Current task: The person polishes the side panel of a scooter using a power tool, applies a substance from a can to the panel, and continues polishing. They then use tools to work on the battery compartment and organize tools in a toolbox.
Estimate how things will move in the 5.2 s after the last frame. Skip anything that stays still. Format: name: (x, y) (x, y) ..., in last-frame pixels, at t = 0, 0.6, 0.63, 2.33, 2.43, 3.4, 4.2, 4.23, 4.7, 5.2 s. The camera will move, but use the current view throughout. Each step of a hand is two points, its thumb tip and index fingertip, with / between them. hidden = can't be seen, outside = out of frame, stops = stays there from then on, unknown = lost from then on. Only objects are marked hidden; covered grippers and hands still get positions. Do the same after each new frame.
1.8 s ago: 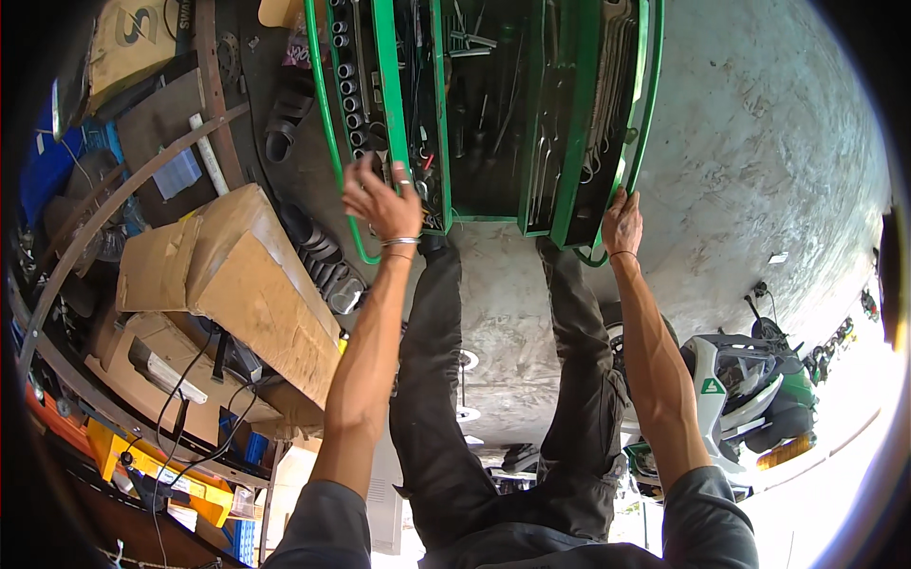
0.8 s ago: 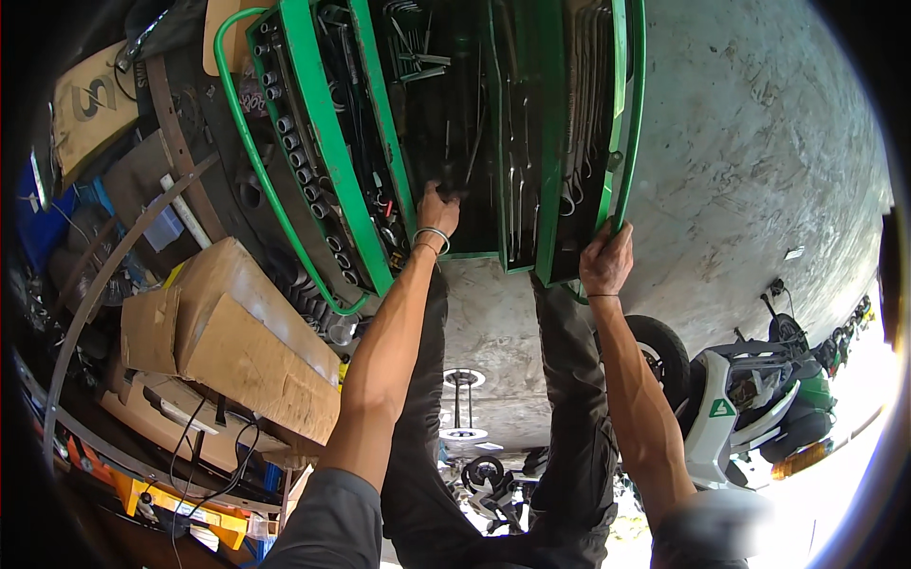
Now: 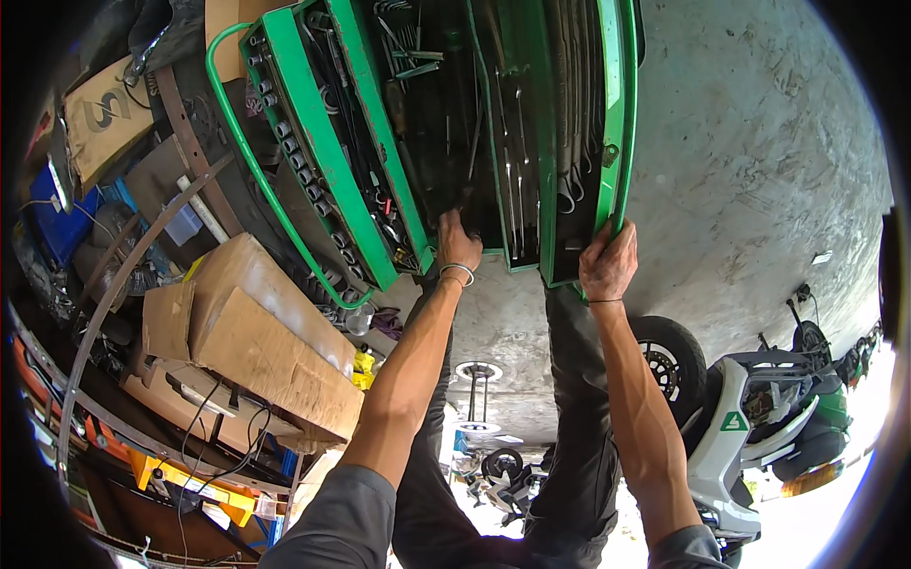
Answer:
green cantilever toolbox: (447, 125) (444, 122) (448, 122) (430, 102) stops
left hand: (471, 231)/(456, 208) (479, 238)/(461, 217) (480, 237)/(463, 216) (364, 336)/(364, 331) (376, 330)/(375, 320) unknown
right hand: (608, 227)/(613, 220) (605, 223)/(611, 217) (608, 223)/(614, 218) (525, 345)/(525, 312) (796, 246)/(776, 213) unknown

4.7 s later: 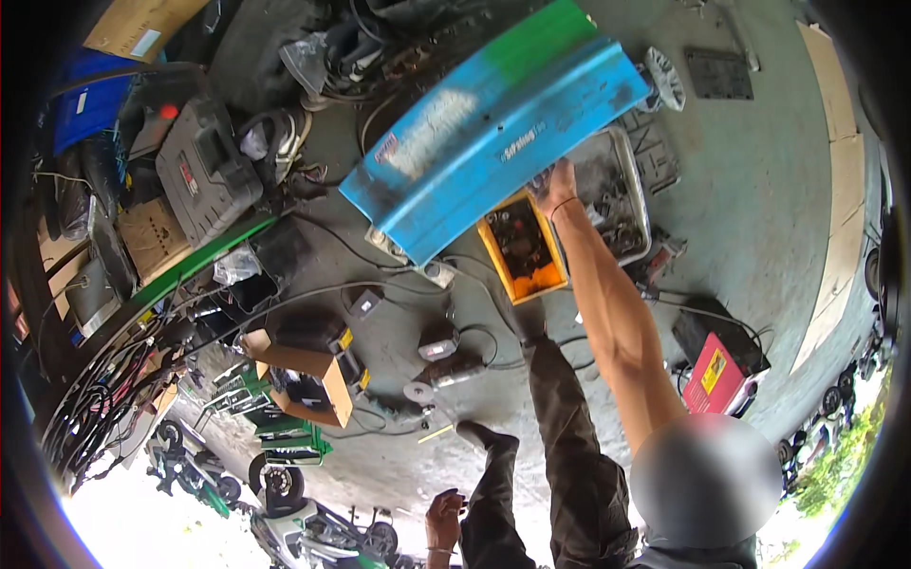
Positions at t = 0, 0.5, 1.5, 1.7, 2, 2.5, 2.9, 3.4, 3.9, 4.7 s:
blue cantilever toolbox with green-patched lid: (491, 131) (492, 130) (516, 174) (514, 174) (529, 177) (545, 178) (539, 182) (541, 188) (556, 164) (529, 147)
left hand: (456, 499)/(455, 492) (452, 497)/(450, 490) (471, 416)/(466, 408) (506, 287)/(476, 264) (544, 279)/(530, 259) (539, 283)/(527, 269) (442, 171)/(420, 117) (407, 144)/(403, 82) (381, 121)/(380, 55) (337, 80)/(324, 87)
right hand: (554, 143)/(533, 146) (574, 162)/(566, 181) (629, 222)/(627, 243) (632, 222)/(623, 242) (640, 215)/(624, 233) (620, 229)/(621, 228) (611, 239)/(614, 234) stops

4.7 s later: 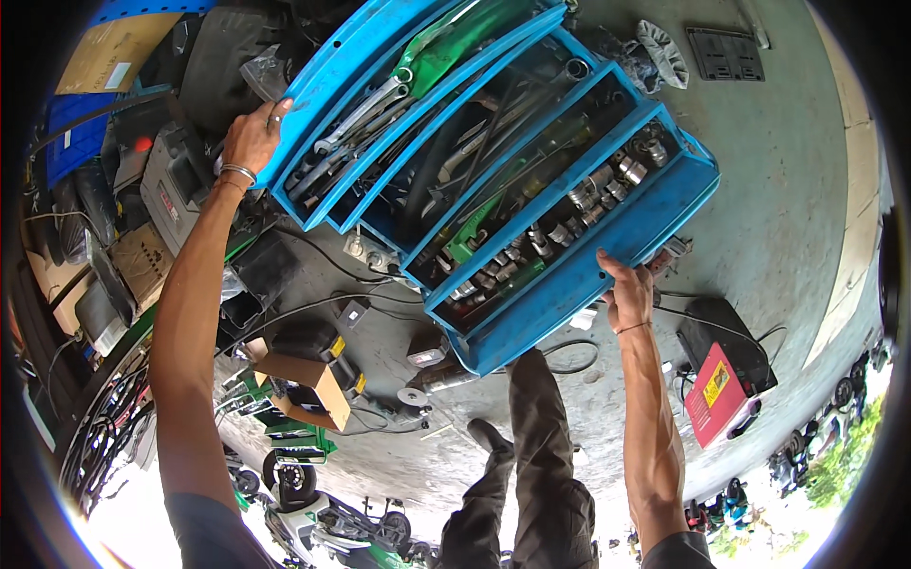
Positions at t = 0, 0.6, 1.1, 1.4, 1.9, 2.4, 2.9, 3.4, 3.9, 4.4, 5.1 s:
blue cantilever toolbox with green-patched lid: (484, 164) (520, 176) (494, 198) (510, 229) (534, 244) (526, 223) (521, 203) (519, 194) (522, 195) (514, 192) (516, 208)
left hand: (289, 103)/(281, 109) (361, 175)/(338, 163) (338, 164)/(322, 153) (349, 187)/(335, 176) (467, 160)/(455, 141) (394, 89)/(385, 66) (369, 94)/(365, 64) (426, 196)/(421, 179) (430, 222)/(398, 208) (414, 229)/(387, 197) (328, 118)/(314, 106)
right hand: (604, 252)/(606, 251) (593, 244)/(602, 238) (588, 232)/(588, 229) (595, 277)/(595, 263) (617, 313)/(619, 311) (621, 315)/(624, 311) (615, 316)/(624, 314) (619, 321)/(633, 319) (619, 318)/(631, 320) (619, 319)/(631, 319) (615, 318)/(623, 310)

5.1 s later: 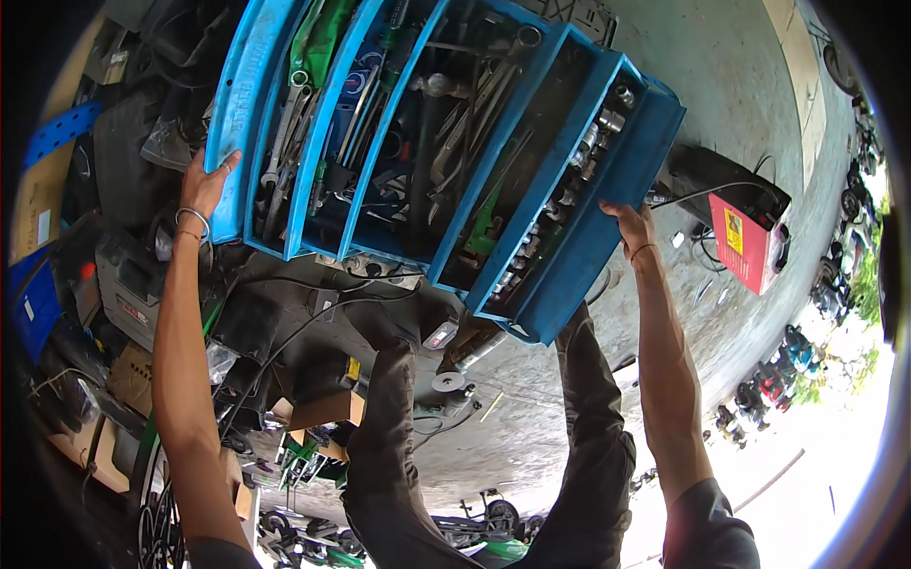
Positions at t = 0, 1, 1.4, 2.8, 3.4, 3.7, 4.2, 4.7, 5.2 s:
blue cantilever toolbox with green-patched lid: (448, 139) (444, 155) (441, 154) (521, 38) (521, 38) (521, 38) hidden hidden hidden
left hand: (230, 149)/(215, 148) (253, 125)/(242, 120) (245, 136)/(248, 118) (436, 341)/(418, 341) (806, 149)/(740, 85) (814, 131)/(779, 110) unknown
right hand: (604, 204)/(608, 195) (609, 204)/(609, 199) (601, 215)/(601, 209) (493, 328)/(470, 329) (760, 369)/(754, 363) (814, 310)/(805, 303) (833, 294)/(826, 291) (829, 247)/(821, 247) (877, 209)/(872, 205)

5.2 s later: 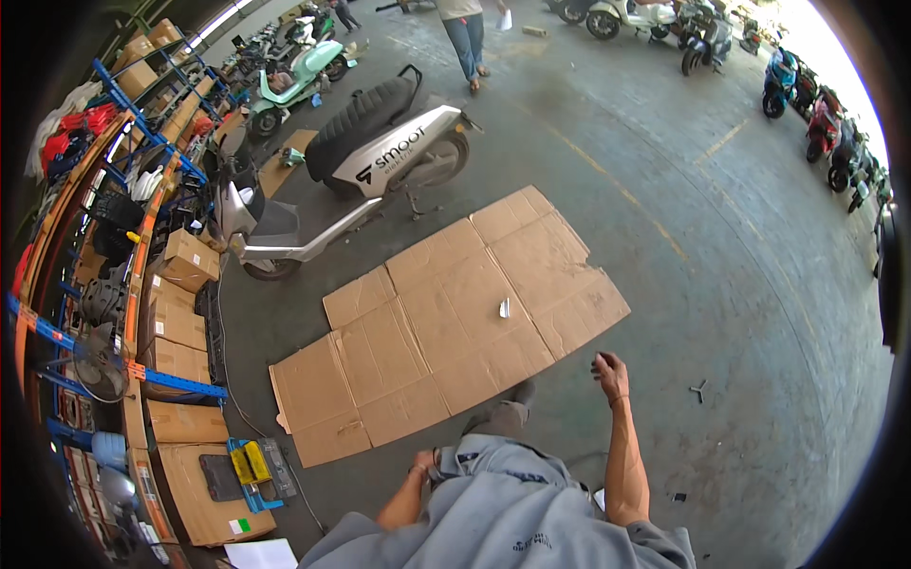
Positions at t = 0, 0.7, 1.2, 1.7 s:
left hand: (447, 448)/(447, 454) (539, 293)/(536, 302) (586, 215)/(586, 223) (582, 153)/(584, 161)
right hand: (608, 362)/(606, 361) (675, 389)/(671, 393) (702, 196)/(701, 202) (692, 183)/(691, 190)

